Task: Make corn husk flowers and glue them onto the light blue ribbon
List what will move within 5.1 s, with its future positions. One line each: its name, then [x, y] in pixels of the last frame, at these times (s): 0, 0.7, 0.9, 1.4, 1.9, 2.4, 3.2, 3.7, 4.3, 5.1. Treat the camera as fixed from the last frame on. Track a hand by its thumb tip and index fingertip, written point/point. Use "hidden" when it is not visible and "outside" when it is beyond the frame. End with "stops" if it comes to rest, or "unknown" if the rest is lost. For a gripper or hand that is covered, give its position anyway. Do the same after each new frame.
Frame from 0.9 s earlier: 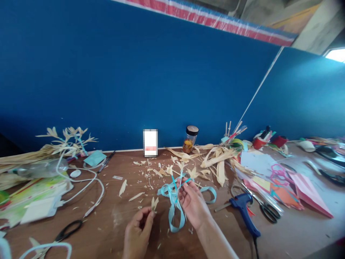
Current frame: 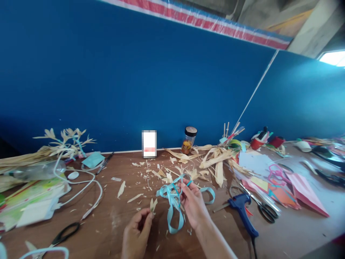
small corn husk flower: [153, 206] [153, 206] [153, 206] [153, 205] [152, 206] [154, 206] [154, 205] [154, 205] [151, 206] [156, 190]
corn husk flower sprig with blue stem: [179, 181] [179, 181] [180, 180] [180, 180] [181, 179] [178, 174] [188, 169] [193, 166] stops
left hand: [152, 215]/[152, 212] [153, 215]/[151, 211] [152, 215]/[152, 210] [152, 214]/[151, 210] [153, 214]/[152, 211] [152, 214]/[153, 212] [153, 215]/[153, 211] [153, 215]/[154, 212] [151, 215]/[154, 213] [156, 195]/[159, 194]
right hand: [182, 183]/[184, 181] [184, 184]/[185, 185] [182, 184]/[183, 183] [183, 184]/[185, 182] [182, 184]/[184, 182] [181, 173]/[184, 168] unknown

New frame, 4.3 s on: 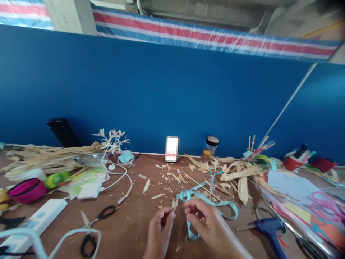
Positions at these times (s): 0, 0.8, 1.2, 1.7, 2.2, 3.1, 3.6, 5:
small corn husk flower: [174, 205] [179, 191] [176, 189] [177, 190] [176, 189] [174, 188] [171, 186] [175, 189]
light blue ribbon: [202, 199] [202, 199] [202, 199] [202, 199] [202, 199] [193, 212] [192, 217] [196, 217]
left hand: [174, 212]/[176, 212] [179, 195]/[181, 195] [176, 196]/[178, 198] [177, 196]/[179, 197] [176, 196]/[176, 197] [175, 196]/[175, 196] [173, 194]/[173, 193] [177, 197]/[174, 193]
right hand: [191, 215]/[185, 207] [184, 192]/[181, 191] [181, 197]/[177, 196] [182, 198]/[178, 195] [189, 192]/[186, 188] [190, 192]/[188, 190] [187, 200]/[186, 202] outside/[230, 256]

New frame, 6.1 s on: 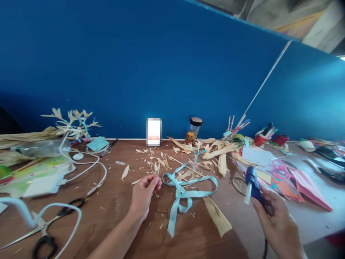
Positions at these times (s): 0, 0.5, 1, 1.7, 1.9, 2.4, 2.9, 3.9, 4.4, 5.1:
blue hot glue gun: [253, 183] [216, 176] [202, 179] [183, 184] [183, 184] [183, 184] [182, 184] [182, 184] [188, 180] [183, 184]
right hand: [254, 200]/[260, 191] [220, 189]/[215, 191] unknown

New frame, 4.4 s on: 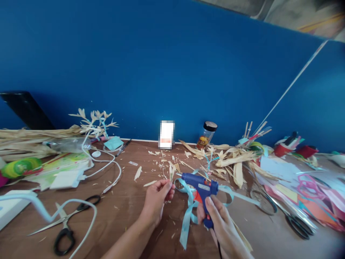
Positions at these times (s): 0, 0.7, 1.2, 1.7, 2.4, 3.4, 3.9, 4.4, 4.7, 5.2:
blue hot glue gun: [203, 189] [198, 193] [198, 194] [197, 194] [197, 194] [199, 193] [200, 192] [199, 193] stops
right hand: [207, 198]/[204, 216] [206, 199]/[197, 216] [203, 200]/[194, 207] [201, 200]/[194, 208] [201, 201]/[197, 219] [204, 200]/[194, 208] [202, 200]/[190, 216] [201, 201]/[190, 215] [200, 201]/[192, 219] [199, 201]/[192, 220]

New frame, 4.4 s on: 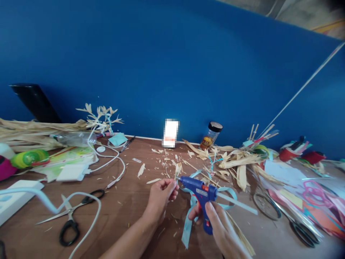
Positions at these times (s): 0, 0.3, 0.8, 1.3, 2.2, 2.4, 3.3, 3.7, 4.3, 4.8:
small corn husk flower: [178, 171] [178, 171] [178, 171] [176, 170] [164, 165] stops
blue hot glue gun: [203, 193] [203, 192] [201, 192] [207, 188] [203, 174] [202, 171] [197, 169] stops
left hand: [177, 181]/[176, 185] [177, 181]/[176, 184] [177, 181]/[176, 185] [176, 180]/[175, 185] [165, 175]/[165, 176] [164, 173]/[163, 174] [164, 175]/[164, 176] stops
right hand: [206, 201]/[194, 215] [205, 201]/[195, 219] [203, 201]/[195, 220] [212, 195]/[199, 206] [207, 179]/[200, 192] [205, 174]/[197, 186] [203, 171]/[190, 178] [198, 175]/[193, 181] [201, 173]/[193, 182] [203, 172]/[195, 181]

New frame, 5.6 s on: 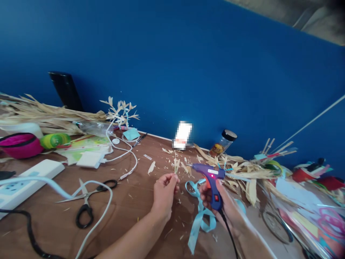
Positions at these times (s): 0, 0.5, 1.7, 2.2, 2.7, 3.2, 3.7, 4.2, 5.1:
blue hot glue gun: [212, 176] [212, 177] [212, 175] [210, 175] [209, 174] [205, 174] [201, 169] [202, 170] [206, 167]
right hand: [216, 180]/[206, 188] [214, 179]/[206, 185] [201, 181]/[206, 187] [199, 182]/[202, 185] [199, 181]/[203, 184] [200, 181]/[200, 184] [207, 175]/[202, 185] [206, 176]/[203, 185] [209, 170]/[205, 179]

